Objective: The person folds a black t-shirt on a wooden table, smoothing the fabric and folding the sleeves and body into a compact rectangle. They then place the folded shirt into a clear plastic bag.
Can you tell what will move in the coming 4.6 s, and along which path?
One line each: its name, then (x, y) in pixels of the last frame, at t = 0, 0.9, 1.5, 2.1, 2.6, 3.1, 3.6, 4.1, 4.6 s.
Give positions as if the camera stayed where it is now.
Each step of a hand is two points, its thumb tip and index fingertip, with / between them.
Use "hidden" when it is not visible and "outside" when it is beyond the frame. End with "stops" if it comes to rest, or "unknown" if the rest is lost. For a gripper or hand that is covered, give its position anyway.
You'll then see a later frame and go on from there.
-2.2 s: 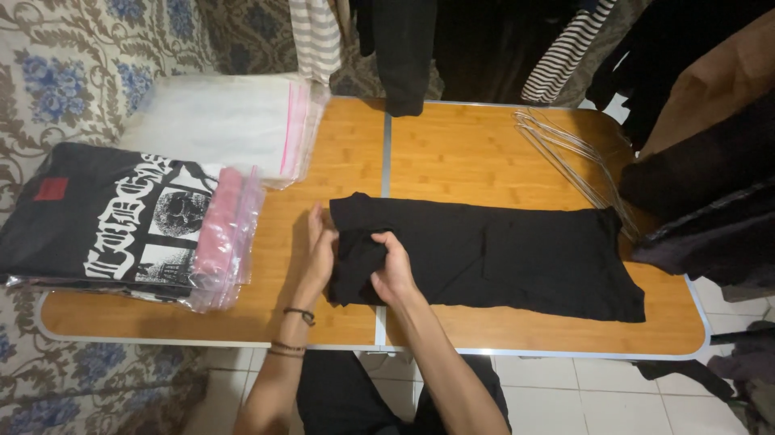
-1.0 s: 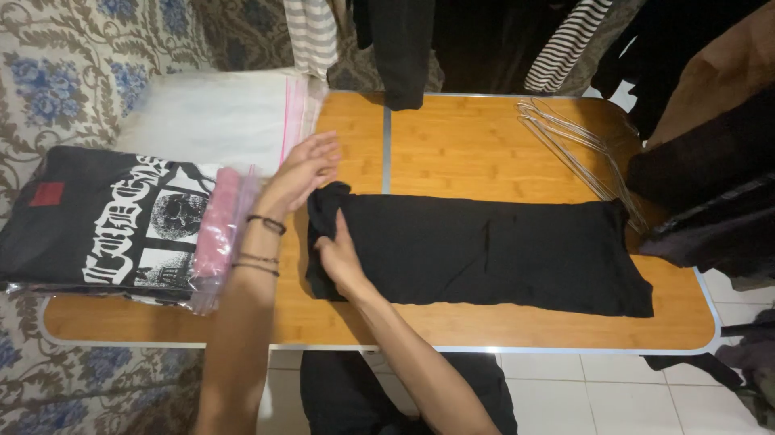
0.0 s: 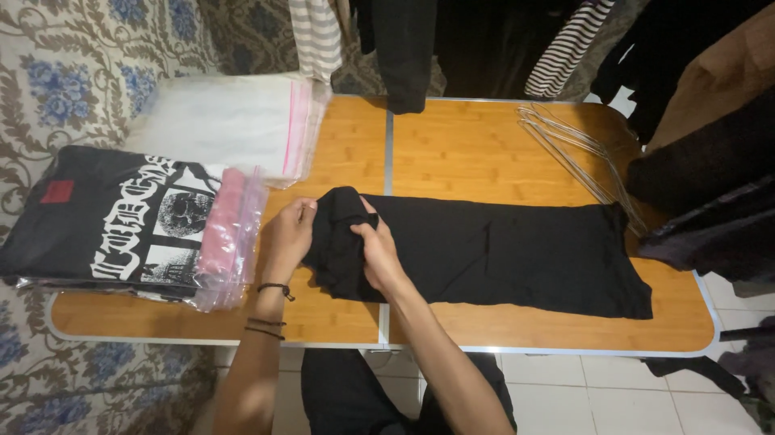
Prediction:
black t-shirt with red lettering and cream print: (478, 254) (488, 251) (482, 255) (488, 254) (492, 253) (491, 252) (478, 254) (460, 251) (466, 253)
left hand: (314, 204)/(311, 204) (324, 189)/(337, 181) (362, 287)/(369, 248) (383, 292)/(394, 270) (384, 298)/(396, 275) (371, 293)/(379, 260) (307, 282)/(319, 279) (280, 304)/(268, 290) (305, 216)/(278, 197)
right hand: (356, 228)/(354, 197) (378, 215)/(374, 203) (375, 212)/(383, 199) (346, 197)/(356, 193) (368, 178)/(374, 181) (373, 187)/(383, 183) (332, 178)/(324, 184) (395, 205)/(395, 197) (397, 224)/(403, 199)

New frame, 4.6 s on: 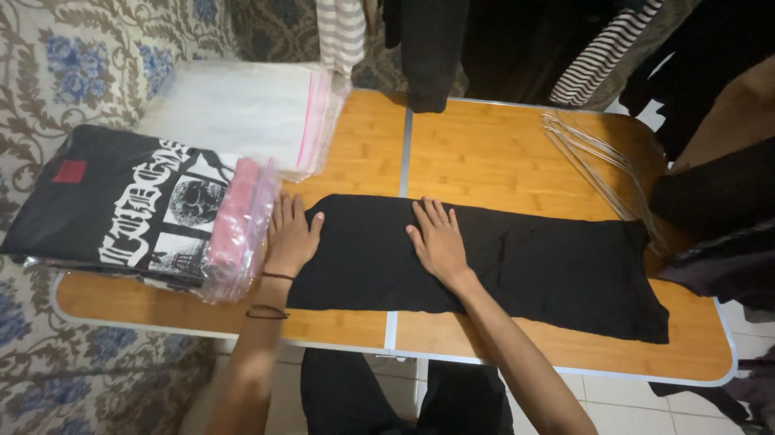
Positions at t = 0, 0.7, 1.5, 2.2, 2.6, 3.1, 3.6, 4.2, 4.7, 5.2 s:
black t-shirt with red lettering and cream print: (478, 262) (476, 262) (486, 264) (492, 262) (494, 266) (496, 268) (498, 266) (500, 268) (441, 263) (421, 257)
left hand: (317, 214)/(291, 193) (326, 213)/(317, 198) (372, 205)/(350, 189) (363, 276)/(341, 237) (360, 285)/(370, 267) (366, 299)/(372, 274) (376, 274)/(356, 264) (368, 259)/(358, 239) (317, 282)/(294, 256) (331, 296)/(331, 268)
right hand: (410, 228)/(418, 203) (340, 250)/(358, 216) (383, 226)/(361, 206) (403, 224)/(364, 208) (374, 207)/(376, 203) (389, 214)/(397, 190) (374, 226)/(375, 209) (347, 214)/(375, 218) (311, 214)/(315, 195) (347, 183)/(345, 164)

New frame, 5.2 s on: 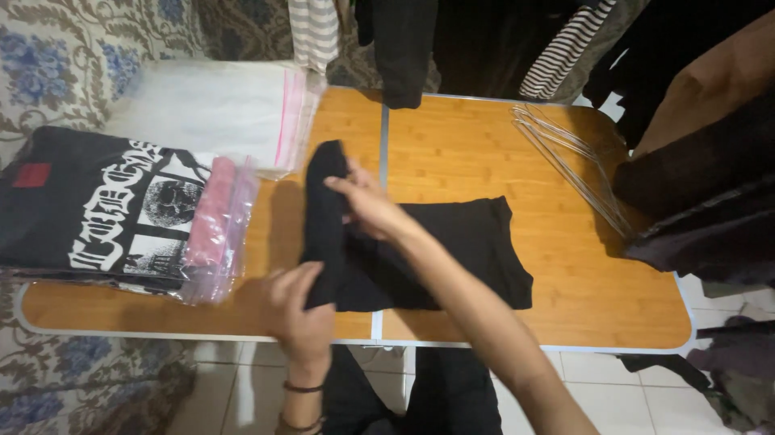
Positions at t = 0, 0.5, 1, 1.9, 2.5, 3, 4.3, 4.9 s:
black t-shirt with red lettering and cream print: (406, 251) (440, 244) (448, 253) (452, 251) (449, 252) (451, 252) stops
left hand: (317, 293)/(316, 265) (476, 281)/(491, 268) (509, 307)/(517, 295) (412, 308)/(419, 285) (396, 306)/(414, 295) (440, 310)/(445, 297) (515, 181)/(501, 190) (522, 177)/(506, 187)
right hand: (329, 180)/(326, 162) (485, 204)/(476, 190) (503, 212)/(500, 209) (497, 299)/(509, 272) (523, 304)/(517, 291) (500, 312)/(502, 295) (510, 313)/(513, 300) (515, 262)/(531, 261)

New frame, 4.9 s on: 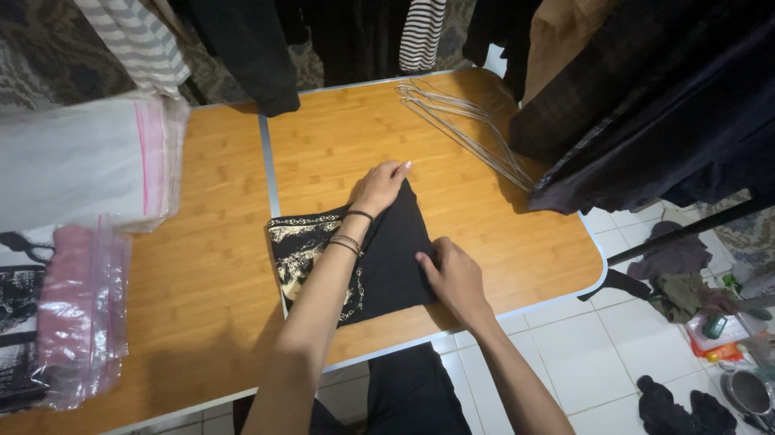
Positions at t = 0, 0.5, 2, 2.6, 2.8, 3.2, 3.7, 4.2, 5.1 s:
left hand: (410, 164)/(400, 176) (411, 159)/(406, 175) (405, 168)/(395, 168) (351, 321)/(339, 273) (324, 330)/(352, 305) (336, 329)/(342, 321) (337, 336)/(343, 330) (329, 339)/(341, 327) (340, 335)/(348, 325)
right hand: (418, 256)/(436, 249) (407, 215)/(417, 221) (429, 247)/(444, 250) (441, 261)/(445, 272) (431, 269)/(443, 259) (406, 297)/(408, 290) (418, 298)/(413, 285) (444, 306)/(437, 296) (466, 304)/(463, 296)

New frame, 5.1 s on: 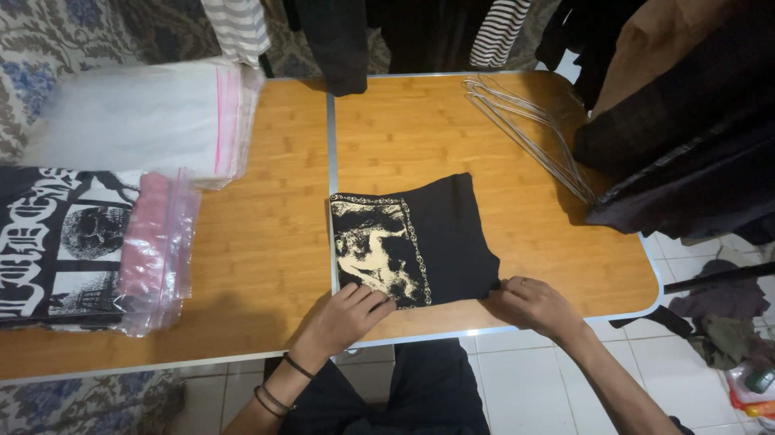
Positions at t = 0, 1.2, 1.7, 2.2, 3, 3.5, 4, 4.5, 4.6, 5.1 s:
black t-shirt with red lettering and cream print: (413, 245) (411, 248) (412, 251) (405, 250) (407, 252) (411, 282) (409, 305) (435, 281) (431, 276) (402, 258)
left hand: (381, 314)/(389, 305) (343, 197)/(338, 206) (356, 225)/(334, 207) (391, 309)/(388, 268) (358, 321)/(375, 288) (368, 371)/(380, 326) (369, 358)/(379, 355) (365, 272)/(367, 262) (353, 254)/(362, 245) (329, 222)/(324, 220)
right hand: (507, 305)/(505, 297) (455, 168)/(458, 180) (469, 169)/(478, 169) (444, 239)/(450, 211) (455, 301)/(444, 274) (462, 344)/(450, 308) (486, 350)/(462, 329) (503, 249)/(492, 224) (488, 228)/(480, 205) (415, 193)/(418, 183)

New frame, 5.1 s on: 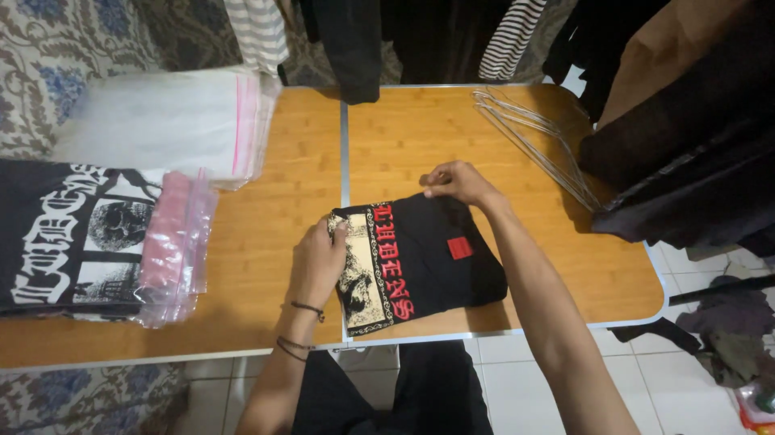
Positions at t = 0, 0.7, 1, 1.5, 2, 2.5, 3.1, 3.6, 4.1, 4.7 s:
left hand: (345, 222)/(339, 221) (417, 252)/(414, 222) (416, 251)/(413, 221) (416, 319)/(414, 275) (404, 324)/(413, 299) (402, 323)/(407, 306) (398, 322)/(402, 315) (400, 325)/(404, 312) (395, 320)/(402, 309) (432, 225)/(432, 207)
right hand: (427, 196)/(430, 187) (451, 283)/(460, 273) (454, 283)/(465, 282) (460, 271)/(471, 273) (427, 228)/(441, 230) (441, 195)/(445, 196) (446, 192)/(436, 189) (443, 197)/(428, 183) (489, 287)/(495, 280) (489, 269)/(505, 262)

